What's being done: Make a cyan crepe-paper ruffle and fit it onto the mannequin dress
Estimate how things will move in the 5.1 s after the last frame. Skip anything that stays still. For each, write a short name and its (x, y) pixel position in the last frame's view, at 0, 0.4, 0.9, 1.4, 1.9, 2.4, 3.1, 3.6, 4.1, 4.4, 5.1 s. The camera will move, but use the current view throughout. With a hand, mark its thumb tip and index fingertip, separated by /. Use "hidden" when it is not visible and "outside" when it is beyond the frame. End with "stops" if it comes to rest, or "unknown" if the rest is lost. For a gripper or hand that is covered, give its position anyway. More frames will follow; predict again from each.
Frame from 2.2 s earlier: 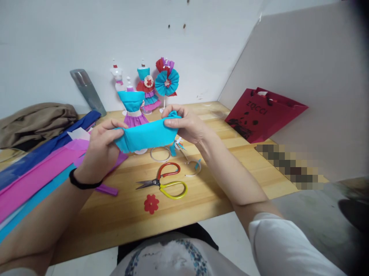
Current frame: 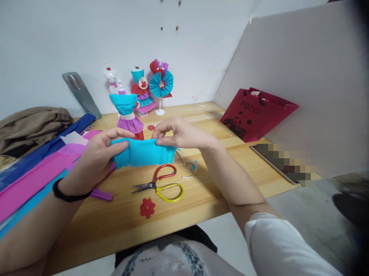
cyan crepe-paper strip: (144, 153) (149, 162) (153, 160) (149, 157) (147, 151) (147, 146) (147, 151) (144, 151) (140, 144) (137, 144) (135, 141)
left hand: (135, 144)/(133, 139) (143, 150)/(140, 143) (136, 152)/(135, 146) (129, 155)/(131, 149) (124, 151)/(120, 152) (122, 146)/(117, 147) (118, 153)/(118, 152) (118, 151)/(114, 151) (113, 145)/(110, 146) (113, 148)/(109, 149) (110, 142)/(107, 143)
right hand: (155, 145)/(158, 146) (150, 154)/(156, 155) (163, 151)/(163, 152) (163, 148)/(169, 148) (167, 141)/(168, 143) (162, 135)/(164, 136) unknown

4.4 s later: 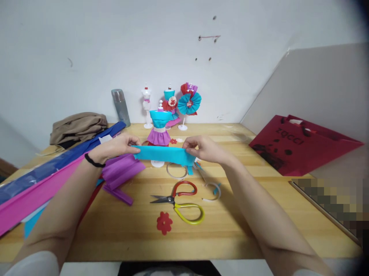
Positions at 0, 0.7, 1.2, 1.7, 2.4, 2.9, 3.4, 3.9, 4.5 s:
cyan crepe-paper strip: (164, 154) (161, 150) (162, 163) (162, 167) (153, 175) (142, 171) (154, 174) (140, 184) (138, 184)
right hand: (188, 152)/(186, 153) (185, 148)/(181, 150) (183, 160)/(184, 162) (183, 168)/(186, 169) (164, 173)/(165, 172) (166, 165)/(164, 166) (158, 178)/(161, 176) (178, 167)/(178, 168) (190, 176)/(186, 180)

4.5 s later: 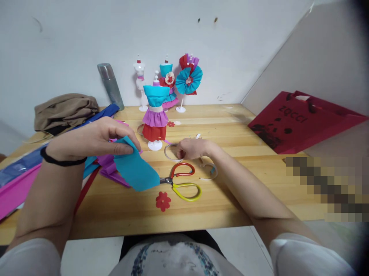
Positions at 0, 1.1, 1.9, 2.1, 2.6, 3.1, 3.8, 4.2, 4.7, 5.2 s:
cyan crepe-paper strip: (134, 167) (157, 190) (156, 194) stops
white tape roll: (174, 152) (174, 145) (173, 150) (172, 150) (174, 149) (179, 146) (183, 140) (182, 126) (187, 128) (191, 128)
curled white tape backing with cyan scraps: (198, 138) (187, 153) (188, 153) (194, 151) (205, 155) (199, 151) stops
left hand: (133, 150)/(138, 154) (153, 155)/(157, 148) (165, 154)/(163, 157) (165, 155)/(162, 158) (167, 157)/(164, 159) (168, 156)/(165, 162) (177, 152)/(171, 154) (165, 131)/(165, 139) (172, 141)/(164, 149) (168, 137)/(159, 145)
right hand: (188, 157)/(184, 161) (181, 151)/(181, 149) (193, 153)/(189, 153) (199, 151)/(195, 151) (192, 158)/(190, 157) (186, 175)/(190, 165) (190, 119)/(186, 128) (191, 121)/(193, 135) (196, 122)/(197, 136) (206, 120)/(203, 134)

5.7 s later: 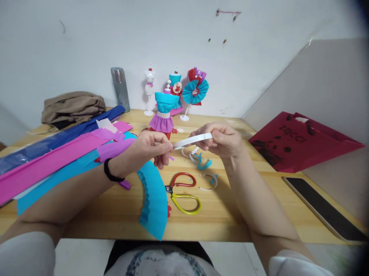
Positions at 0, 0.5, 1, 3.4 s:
cyan crepe-paper strip: (155, 199) (155, 199) (155, 199) (165, 190)
left hand: (178, 149)/(169, 154) (181, 148)/(165, 155) (171, 144)/(176, 156) unknown
right hand: (214, 132)/(209, 148) (217, 130)/(211, 146) (209, 129)/(211, 145) (175, 182)/(188, 176)

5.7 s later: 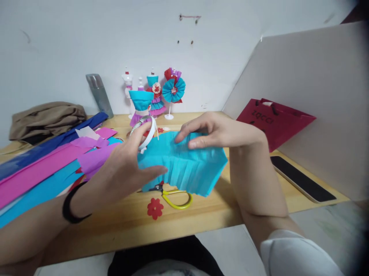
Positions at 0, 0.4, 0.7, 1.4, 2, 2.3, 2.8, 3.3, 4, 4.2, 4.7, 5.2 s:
cyan crepe-paper strip: (182, 163) (168, 156) (149, 148) (157, 135) (140, 156) (119, 153) (132, 155) (157, 158) (186, 162) (187, 168) (182, 166) (197, 169)
white tape roll: (144, 133) (135, 118) (111, 99) (110, 96) (96, 97) (99, 101) (94, 103) (129, 116) (142, 127) (140, 127) (145, 130) (151, 146)
left hand: (164, 165)/(152, 123) (146, 133)/(142, 116) (127, 119)/(120, 99) (124, 118)/(115, 94) (111, 113)/(102, 87) (111, 110)/(104, 90) (109, 110)/(103, 88) (127, 120)/(126, 137) (139, 131)/(138, 143) (137, 125)/(132, 148) (142, 137)/(145, 147) (150, 149)/(147, 161)
right hand: (187, 151)/(176, 147) (197, 144)/(172, 105) (189, 129)/(173, 99) (191, 98)/(185, 81) (189, 104)/(190, 76) (128, 221)/(87, 212) (160, 159)/(136, 160) unknown

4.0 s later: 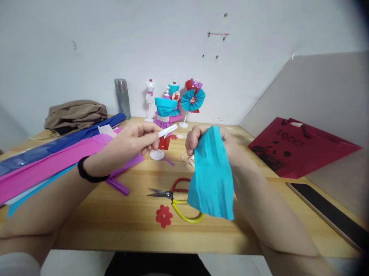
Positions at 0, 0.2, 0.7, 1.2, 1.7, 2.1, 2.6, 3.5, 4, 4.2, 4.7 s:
cyan crepe-paper strip: (212, 173) (214, 179) (208, 176) (222, 182) (224, 182) (218, 179) (188, 175) (191, 180) (188, 183) (186, 183) (193, 184)
white tape roll: (167, 131) (167, 131) (169, 134) (174, 151) (171, 151) (169, 138) (167, 133) (163, 138) (165, 142) (166, 142) (164, 138)
left hand: (163, 135)/(161, 146) (164, 129)/(156, 150) (166, 141)/(167, 151) (173, 154)/(167, 165) (165, 153)/(166, 163) (163, 140)/(153, 150) (162, 136)/(164, 145) (165, 150)/(168, 148) (166, 144)/(166, 154) (163, 142)/(164, 154) (164, 141)/(167, 149)
right hand: (190, 142)/(194, 150) (192, 147)/(194, 149) (187, 148)/(187, 150) (189, 158)/(181, 151) (188, 161)/(179, 151) (185, 153)/(174, 136) (178, 148)/(187, 149) (181, 150)/(183, 147) (179, 153)/(180, 151) (177, 154)/(178, 151) (174, 150)/(175, 154)

